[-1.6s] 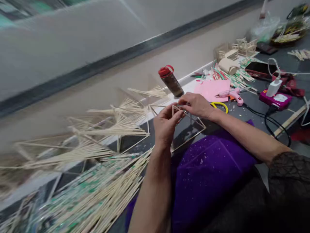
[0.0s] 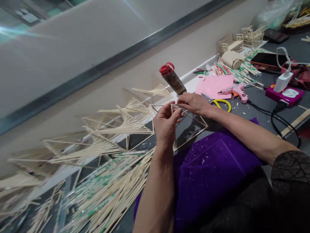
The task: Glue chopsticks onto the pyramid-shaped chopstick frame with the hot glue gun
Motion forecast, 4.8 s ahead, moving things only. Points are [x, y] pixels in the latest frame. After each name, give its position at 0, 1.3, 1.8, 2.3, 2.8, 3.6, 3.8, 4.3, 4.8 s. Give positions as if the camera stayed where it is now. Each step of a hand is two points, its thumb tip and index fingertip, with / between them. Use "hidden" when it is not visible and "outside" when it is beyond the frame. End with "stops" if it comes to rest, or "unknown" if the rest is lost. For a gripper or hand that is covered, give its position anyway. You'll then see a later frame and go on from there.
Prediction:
left hand: [182, 108]/[176, 103] [181, 107]/[171, 102] [180, 107]/[172, 102] [180, 107]/[172, 102] [180, 108]/[172, 102] [180, 108]/[173, 102] [181, 108]/[173, 103] [181, 108]/[175, 102] [177, 112]/[174, 111]
right hand: [178, 104]/[178, 106] [180, 104]/[181, 105] [180, 104]/[181, 106] [180, 103]/[180, 106] [179, 104]/[181, 106] [180, 105]/[181, 107] [180, 105]/[181, 107] [180, 101]/[176, 100] [177, 102]/[174, 106]

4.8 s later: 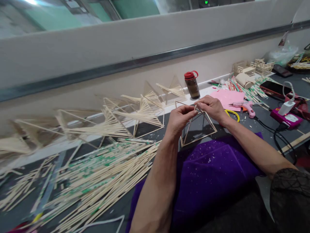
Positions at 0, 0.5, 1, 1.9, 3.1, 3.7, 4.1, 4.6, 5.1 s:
left hand: [199, 112]/[195, 110] [198, 111]/[196, 111] [198, 111]/[197, 111] [197, 111]/[196, 112] [197, 110]/[196, 111] [197, 110]/[196, 111] [198, 107]/[195, 103] [198, 109]/[197, 105] [200, 121]/[197, 105]
right hand: [198, 104]/[194, 107] [197, 104]/[194, 107] [196, 104]/[193, 108] [194, 104]/[194, 109] [195, 104]/[195, 109] [199, 101]/[195, 103] [205, 100]/[208, 105] [204, 105]/[206, 109] [204, 105]/[207, 110]

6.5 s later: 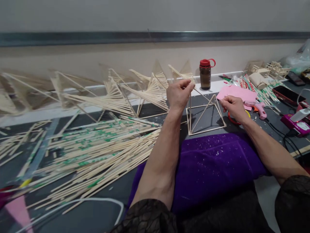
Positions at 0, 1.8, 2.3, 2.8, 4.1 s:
right hand: [220, 101]/[222, 106] [237, 129]/[239, 132] [246, 127]/[245, 129] [247, 125]/[245, 126] [224, 150]/[222, 151]

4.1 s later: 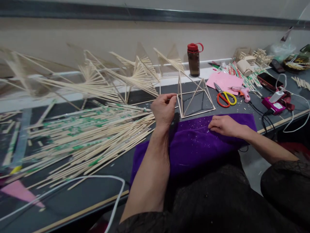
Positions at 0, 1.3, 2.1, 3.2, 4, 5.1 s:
left hand: [173, 97]/[176, 95] [193, 123]/[195, 124] [196, 126]/[194, 129] [192, 121]/[188, 127] [194, 121]/[188, 127] [181, 116]/[182, 114]
right hand: [212, 129]/[210, 130] [208, 119]/[209, 120] [218, 111]/[216, 112] [237, 96]/[236, 98] [234, 101]/[232, 100] [213, 108]/[213, 107]

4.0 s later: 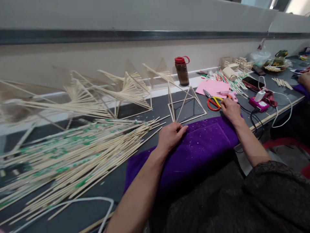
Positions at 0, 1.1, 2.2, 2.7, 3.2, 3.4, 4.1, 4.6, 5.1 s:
left hand: [187, 126]/[182, 133] [175, 124]/[175, 121] [174, 125]/[174, 123] [190, 120]/[191, 119] [199, 114]/[199, 116] [199, 115]/[199, 115] [173, 125]/[171, 123] [176, 125]/[175, 125] [176, 124]/[174, 124]
right hand: [223, 103]/[222, 103] [205, 112]/[205, 112] [208, 112]/[207, 113] [208, 112]/[206, 114] [207, 111]/[206, 114] [206, 112]/[206, 114] stops

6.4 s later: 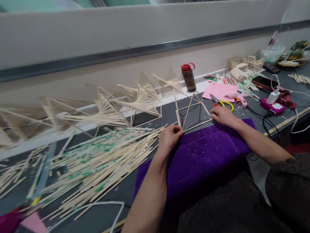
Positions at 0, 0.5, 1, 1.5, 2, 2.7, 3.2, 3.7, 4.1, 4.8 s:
right hand: [213, 113]/[211, 114] [200, 100]/[199, 101] [202, 100]/[201, 101] [201, 101]/[202, 102] unknown

